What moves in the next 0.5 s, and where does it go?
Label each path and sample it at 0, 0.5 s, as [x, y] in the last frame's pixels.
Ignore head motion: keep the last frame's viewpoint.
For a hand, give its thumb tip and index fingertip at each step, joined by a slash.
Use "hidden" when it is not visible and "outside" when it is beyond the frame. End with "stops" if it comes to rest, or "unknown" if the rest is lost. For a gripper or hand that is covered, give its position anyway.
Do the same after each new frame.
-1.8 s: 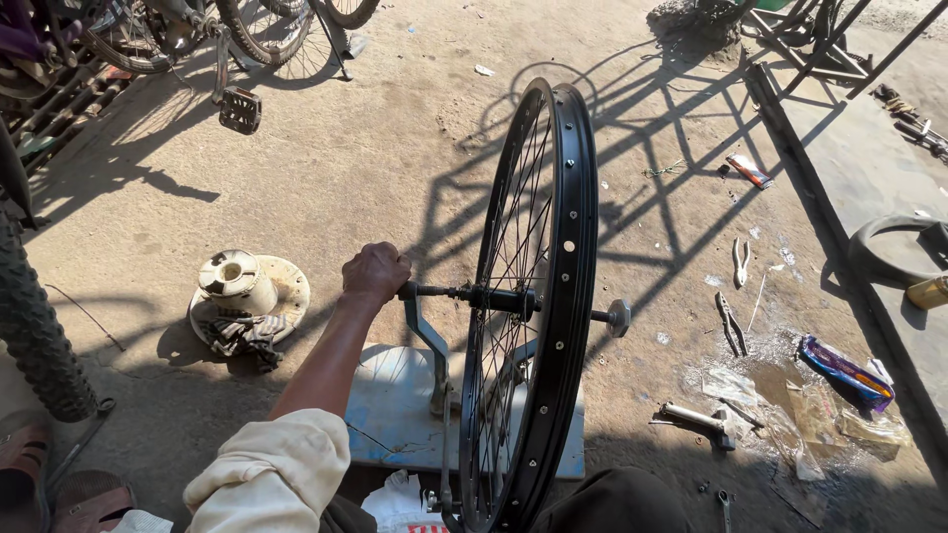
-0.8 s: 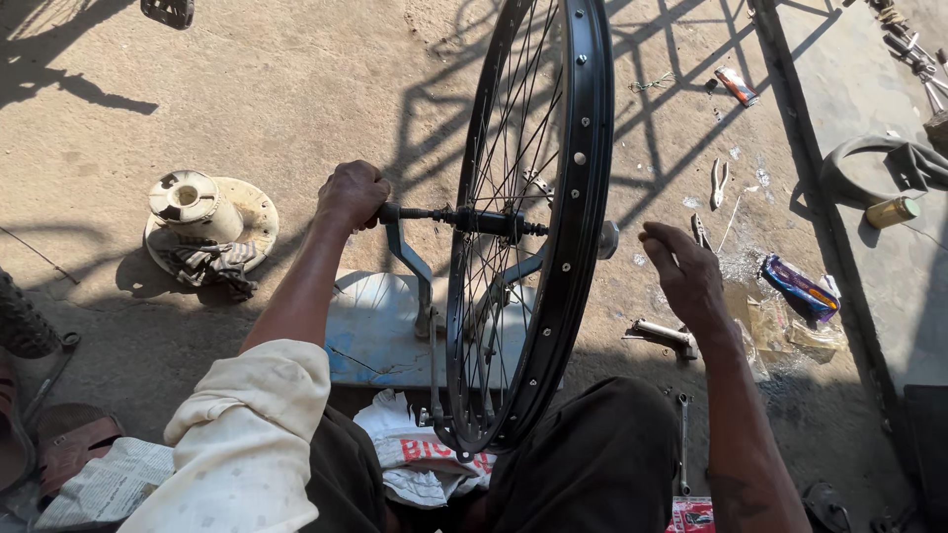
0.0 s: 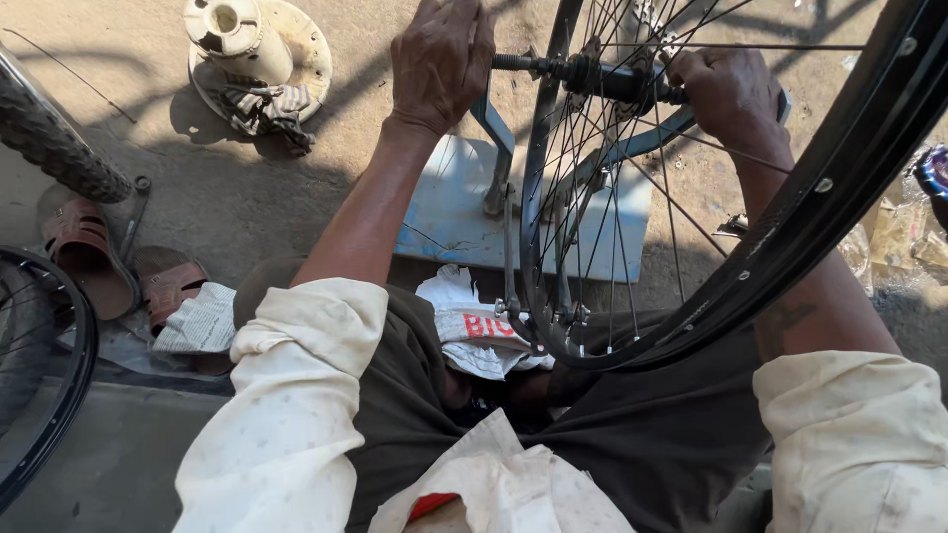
left hand: outside outside/[486, 12]
right hand: [682, 56]/[676, 83] [679, 49]/[674, 63]

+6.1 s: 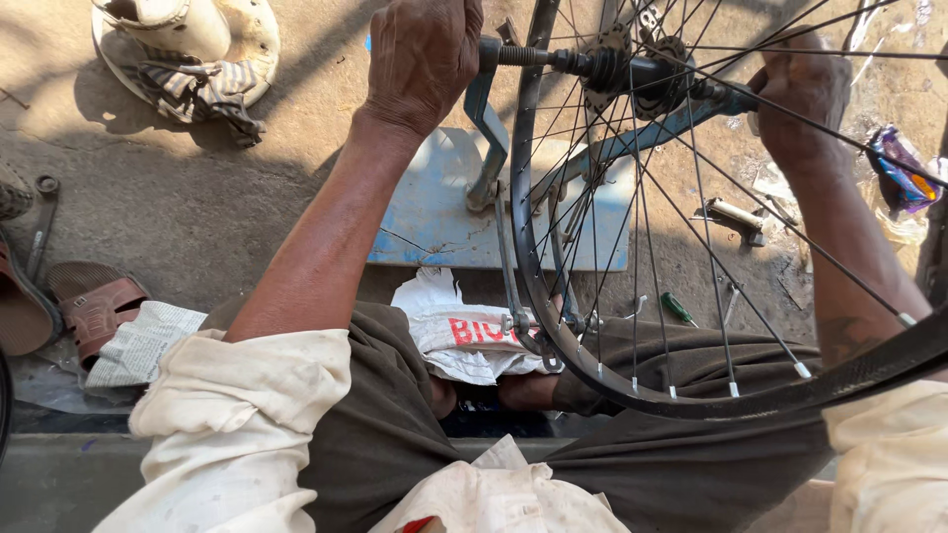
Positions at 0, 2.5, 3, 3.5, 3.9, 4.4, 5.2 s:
black spoked bicycle wheel: [681, 126] [694, 189] [698, 175] [705, 178] [705, 181] [705, 182] [717, 148]
right hand: [761, 33]/[754, 46] [816, 204]/[904, 138] [581, 438]/[575, 397] [614, 415]/[624, 385] [714, 445]/[727, 373] [756, 460]/[760, 379] [831, 435]/[832, 325]

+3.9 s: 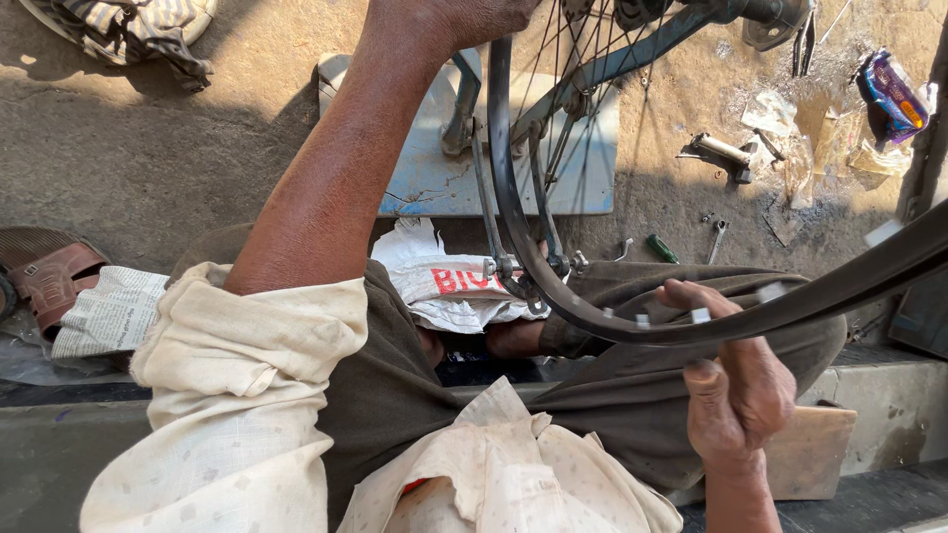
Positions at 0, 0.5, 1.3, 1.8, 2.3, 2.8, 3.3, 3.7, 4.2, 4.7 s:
black spoked bicycle wheel: [689, 104] [688, 105] [702, 64] [726, 29] [712, 74] [680, 83] [676, 90] [682, 87] [672, 96] [677, 98]
left hand: outside/[510, 7] outside/[511, 9] outside outside outside [487, 258]/[482, 241] [474, 240]/[463, 232] [487, 248]/[468, 232] [472, 227]/[465, 242] [453, 214]/[460, 231]
right hand: [693, 365]/[707, 296] [733, 374]/[740, 297] [810, 340]/[816, 233] [701, 253]/[874, 165] [579, 337]/[683, 272] [582, 259]/[570, 260] [872, 273]/[846, 225] [601, 330]/[605, 296] [592, 333]/[586, 289] [586, 328]/[583, 289]

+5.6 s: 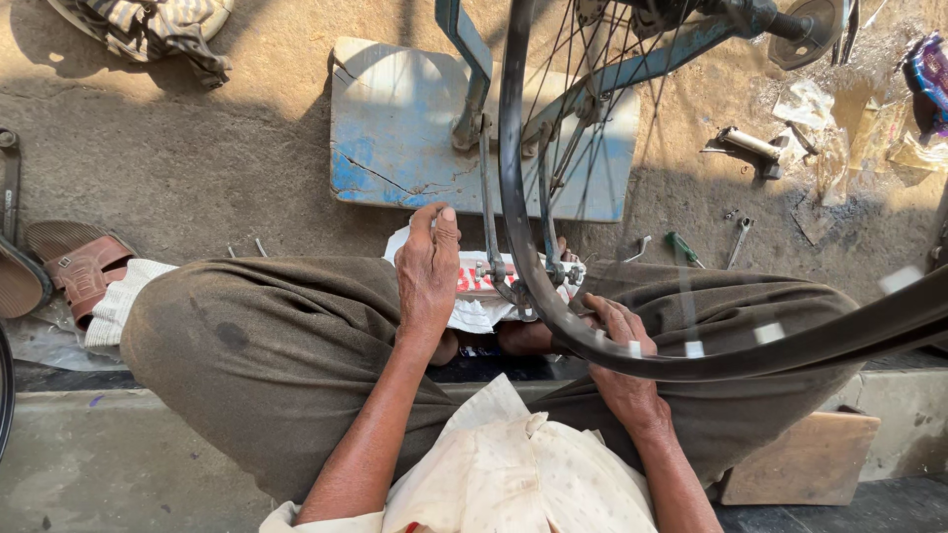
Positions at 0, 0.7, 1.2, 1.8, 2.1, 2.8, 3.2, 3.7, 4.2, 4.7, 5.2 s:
black spoked bicycle wheel: [696, 104] [695, 106] [697, 107] [696, 103] [696, 96] [458, 80] [446, 88] [601, 56] [702, 71] [700, 70] [694, 64]
round metal spoke key: hidden hidden hidden hidden hidden hidden outside [825, 529] [821, 486] [819, 452] [599, 246]
left hand: [449, 211]/[449, 210] [444, 205]/[450, 197] [444, 202]/[451, 195] [473, 200]/[479, 180] [556, 170]/[542, 134] [524, 182]/[519, 152] [527, 189]/[512, 164] [536, 183]/[529, 161] [557, 183]/[541, 159] [561, 188]/[547, 172] [566, 206]/[544, 171]
right hand: [588, 325]/[592, 296] [592, 329]/[591, 300] [587, 328]/[590, 302] [593, 336]/[591, 303] [593, 337]/[591, 310] outside outside [633, 443]/[640, 443] [647, 426]/[648, 430] [846, 452]/[830, 446] [620, 257]/[612, 228]

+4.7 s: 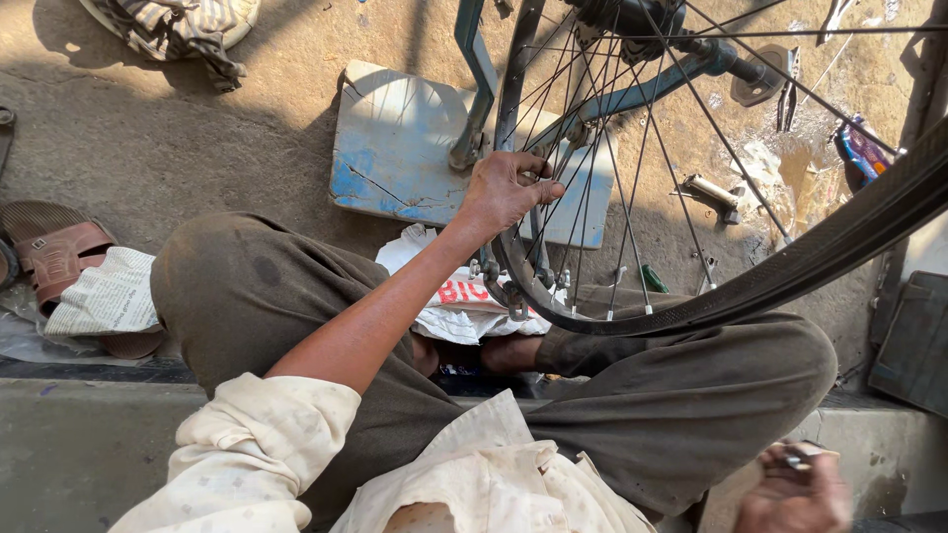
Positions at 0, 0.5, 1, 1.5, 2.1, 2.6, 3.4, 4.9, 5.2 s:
black spoked bicycle wheel: [681, 104] [677, 99] [673, 123] [670, 136] [668, 140] [669, 135] [672, 130] [681, 118] [688, 113]
round metal spoke key: [797, 457] [594, 247] [568, 232] [553, 243] [551, 266] [557, 282] [548, 273] [560, 279] [576, 285]
left hand: [560, 192]/[547, 180] [565, 207]/[544, 179] [561, 197]/[537, 207] [561, 208]/[556, 205] [564, 229]/[561, 245] [567, 275]/[549, 261] [562, 270]/[562, 265] [580, 206]/[558, 194] [581, 207]/[560, 204]
right hand: [822, 457]/[807, 452] [615, 252]/[606, 227] [589, 234]/[581, 217] [571, 251]/[572, 236] [556, 277]/[564, 266] [579, 287]/[579, 268] [572, 275]/[550, 257] [575, 288]/[561, 254] [582, 280]/[578, 262]

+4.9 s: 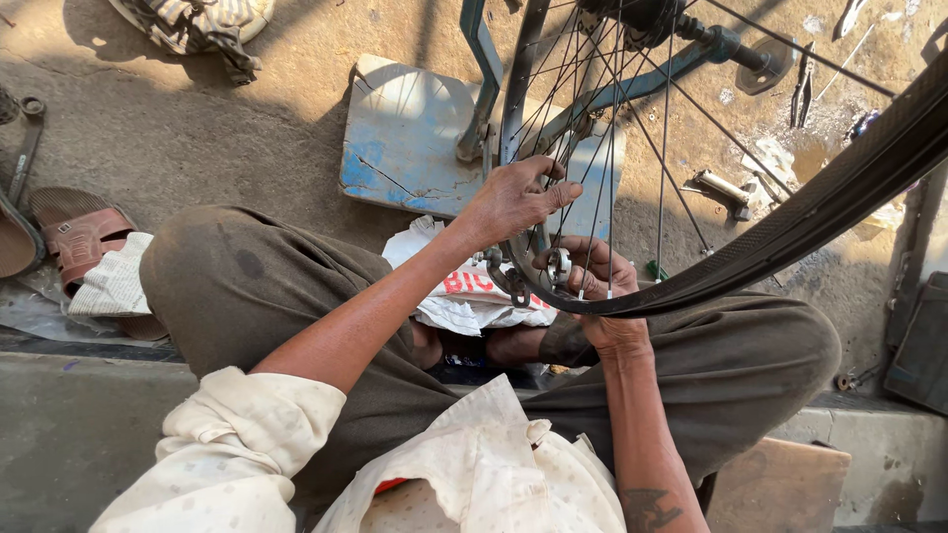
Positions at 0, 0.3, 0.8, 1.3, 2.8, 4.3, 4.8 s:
black spoked bicycle wheel: [681, 104] [689, 98] [687, 97] [684, 96] [679, 12] [663, 14] [675, 5]
round metal spoke key: [560, 265] [576, 272] [558, 250] [545, 252] [536, 246] [529, 239] [554, 246]
left hand: [580, 192]/[559, 182] [580, 193]/[561, 191] [586, 215]/[561, 185] [566, 218]/[561, 215] [534, 239]/[556, 227] [548, 229]/[531, 230] [550, 240]/[571, 229]
right hand: [573, 272]/[560, 240] [581, 266]/[578, 248] [561, 249]/[564, 228] [554, 254]/[560, 242] [550, 247]/[535, 223] [542, 222]/[527, 201] [569, 212]/[541, 191]

